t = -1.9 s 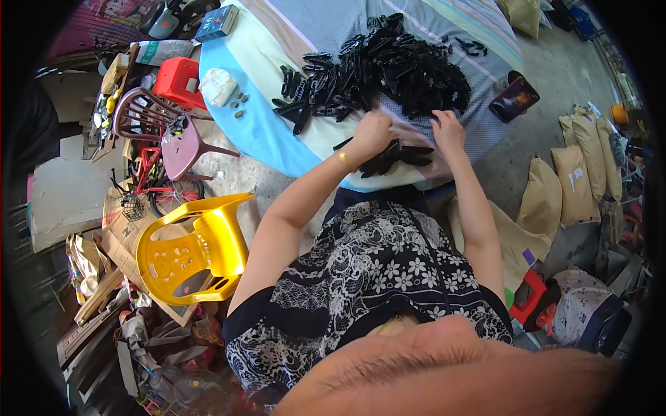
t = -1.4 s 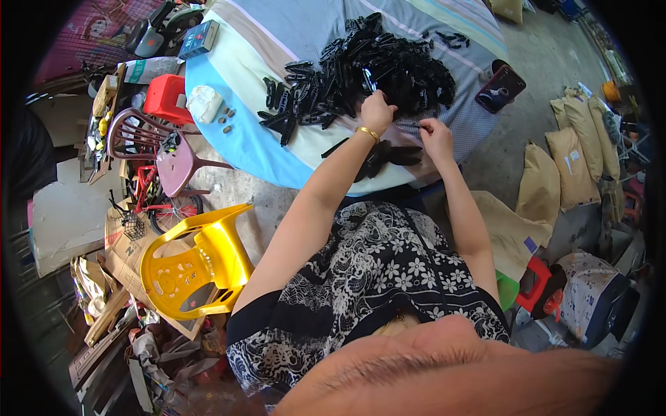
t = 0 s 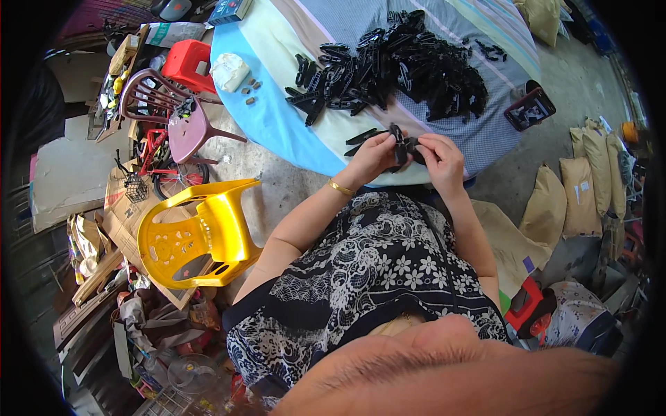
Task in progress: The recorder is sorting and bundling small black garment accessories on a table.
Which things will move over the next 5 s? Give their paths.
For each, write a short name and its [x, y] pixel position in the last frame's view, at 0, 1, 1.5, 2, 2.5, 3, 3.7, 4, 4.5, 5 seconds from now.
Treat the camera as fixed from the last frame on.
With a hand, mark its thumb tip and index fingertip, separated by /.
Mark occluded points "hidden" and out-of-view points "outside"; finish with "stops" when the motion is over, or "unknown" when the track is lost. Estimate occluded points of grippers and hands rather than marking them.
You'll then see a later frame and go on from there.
black plastic hair clip: [400, 144] [419, 164] hidden hidden hidden hidden hidden hidden hidden hidden
black plastic hair clip: hidden hidden [434, 103] [432, 108] [417, 137] [416, 145] hidden hidden hidden hidden
left hand: [392, 135]/[403, 132] [411, 173]/[418, 159] [441, 110]/[427, 98] [434, 117]/[432, 107] [421, 144]/[426, 132] [417, 144]/[420, 138] [398, 122]/[396, 104] [415, 131]/[406, 120] [456, 115]/[458, 110] [449, 110]/[447, 104]
right hand: [420, 147]/[422, 141] [419, 172]/[420, 160] [442, 109]/[449, 110] [451, 123]/[454, 116] [433, 144]/[432, 138] [426, 153]/[428, 145] [457, 118]/[467, 113] [459, 117]/[463, 117] [452, 145]/[455, 144] [448, 165]/[450, 164]

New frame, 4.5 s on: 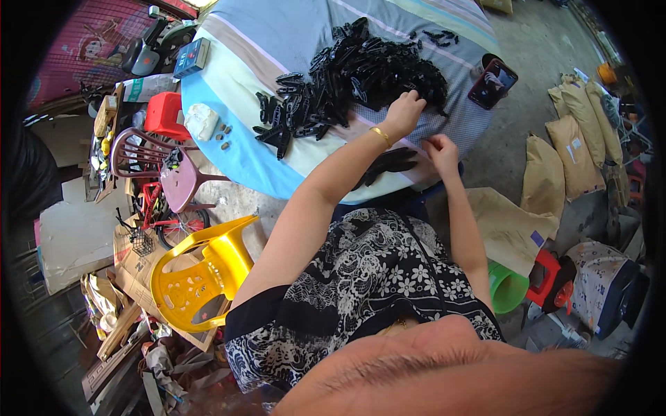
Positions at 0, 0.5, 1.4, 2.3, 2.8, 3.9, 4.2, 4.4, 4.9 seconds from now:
black plastic hair clip: hidden hidden [409, 105] [390, 145] [379, 150] [384, 178] [378, 181] [384, 182] [363, 138]
left hand: [419, 112]/[420, 106] [412, 109]/[409, 103] [406, 106]/[412, 100] [389, 153]/[393, 142] [378, 154]/[383, 140] [383, 177]/[390, 177] [380, 191]/[387, 178] [379, 192]/[385, 175] [358, 154]/[359, 142]
right hand: [423, 142]/[426, 141] [425, 163]/[427, 162] [421, 151]/[421, 148] [405, 147]/[406, 142] [396, 157]/[394, 150] [397, 186]/[389, 178] [391, 187]/[385, 177] [390, 191]/[389, 172] [403, 126]/[409, 119]

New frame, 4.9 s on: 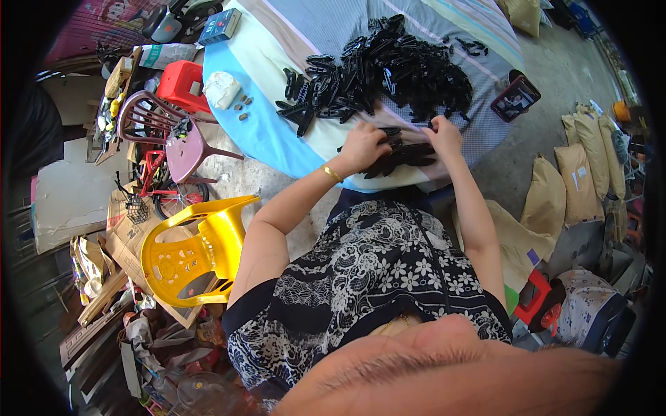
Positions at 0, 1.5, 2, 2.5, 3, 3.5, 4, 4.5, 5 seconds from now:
black plastic hair clip: hidden [394, 154] [398, 166] [374, 145] hidden hidden hidden hidden hidden
black plastic hair clip: hidden hidden hidden hidden hidden [375, 119] [390, 138] [386, 144] [379, 143]
left hand: [380, 147]/[382, 136] [390, 142]/[389, 162] [392, 172]/[393, 163] [374, 152]/[371, 142] [351, 106]/[352, 104] [385, 131]/[380, 122] [391, 149]/[394, 139] [388, 149]/[389, 140] [385, 149]/[381, 137]
right hand: [426, 128]/[433, 123] [412, 164]/[406, 157] [401, 176]/[400, 163] [427, 123]/[428, 111] [421, 124]/[427, 119] [420, 117]/[419, 111] [403, 143]/[404, 136] [403, 158]/[399, 152] [388, 156]/[388, 148]

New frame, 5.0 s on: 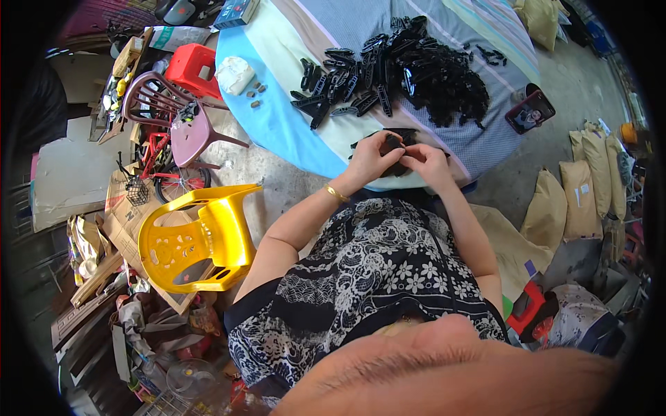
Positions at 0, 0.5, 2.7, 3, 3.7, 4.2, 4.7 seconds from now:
black plastic hair clip: [344, 111] hidden [398, 166] [376, 142] hidden hidden hidden
black plastic hair clip: hidden hidden hidden hidden [361, 99] [394, 147] [392, 143]
left hand: [399, 151]/[396, 138] [363, 119]/[362, 108] [393, 177]/[397, 160] [370, 152]/[370, 136] [365, 104]/[356, 101] [393, 156]/[394, 143] [391, 152]/[390, 136]
right hand: [401, 157]/[401, 150] [447, 124]/[451, 115] [402, 175]/[403, 159] [426, 139]/[433, 129] [453, 129]/[455, 126] [408, 150]/[410, 143] [406, 152]/[407, 144]

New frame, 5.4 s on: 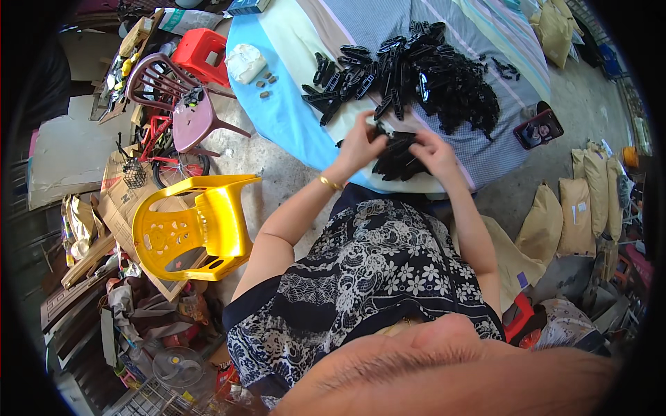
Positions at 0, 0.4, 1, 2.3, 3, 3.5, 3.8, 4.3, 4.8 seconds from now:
black plastic hair clip: hidden [380, 106] [401, 146] [384, 137] hidden hidden hidden hidden hidden
black plastic hair clip: hidden hidden hidden hidden [391, 100] [411, 143] [409, 144] [402, 147] [370, 129]
left hand: [379, 138]/[370, 115] [382, 117]/[367, 114] [396, 153]/[395, 139] [391, 145]/[391, 137] [392, 109]/[381, 99] [413, 155]/[415, 136] [409, 154]/[409, 139] [409, 155]/[409, 143] [366, 137]/[359, 124]
right hand: [413, 147]/[418, 134] [444, 134]/[447, 131] [424, 151]/[425, 147] [432, 134]/[435, 126] [441, 137]/[449, 133] [424, 152]/[428, 148] [423, 160]/[422, 154] [410, 162]/[408, 157] [449, 126]/[455, 123]

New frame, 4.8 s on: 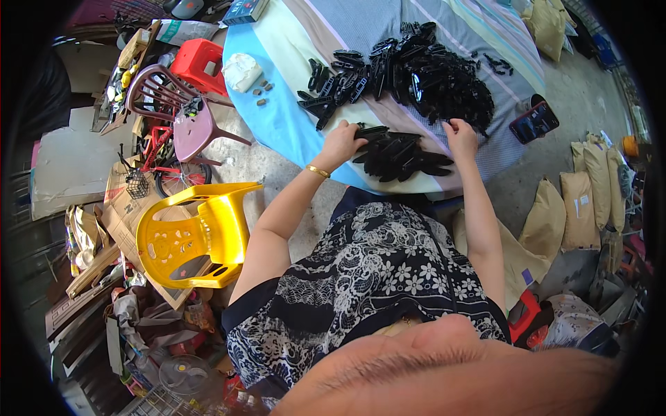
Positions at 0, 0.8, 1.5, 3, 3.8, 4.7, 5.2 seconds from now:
black plastic hair clip: hidden [412, 132] [405, 146] hidden hidden hidden hidden
small bunch of black hair clips: [396, 155] [396, 155] [396, 155] [396, 151] [417, 194] hidden hidden
left hand: [363, 140]/[356, 127] [403, 133]/[405, 122] [402, 141]/[410, 138] [380, 148]/[374, 132] [404, 187]/[406, 186] [409, 201]/[414, 201] [338, 94]/[315, 82]
right hand: [445, 125]/[451, 122] [436, 143]/[439, 138] [427, 152]/[427, 147] [410, 159]/[414, 141] [430, 197]/[434, 196] [432, 185]/[431, 181] [431, 130]/[427, 120]

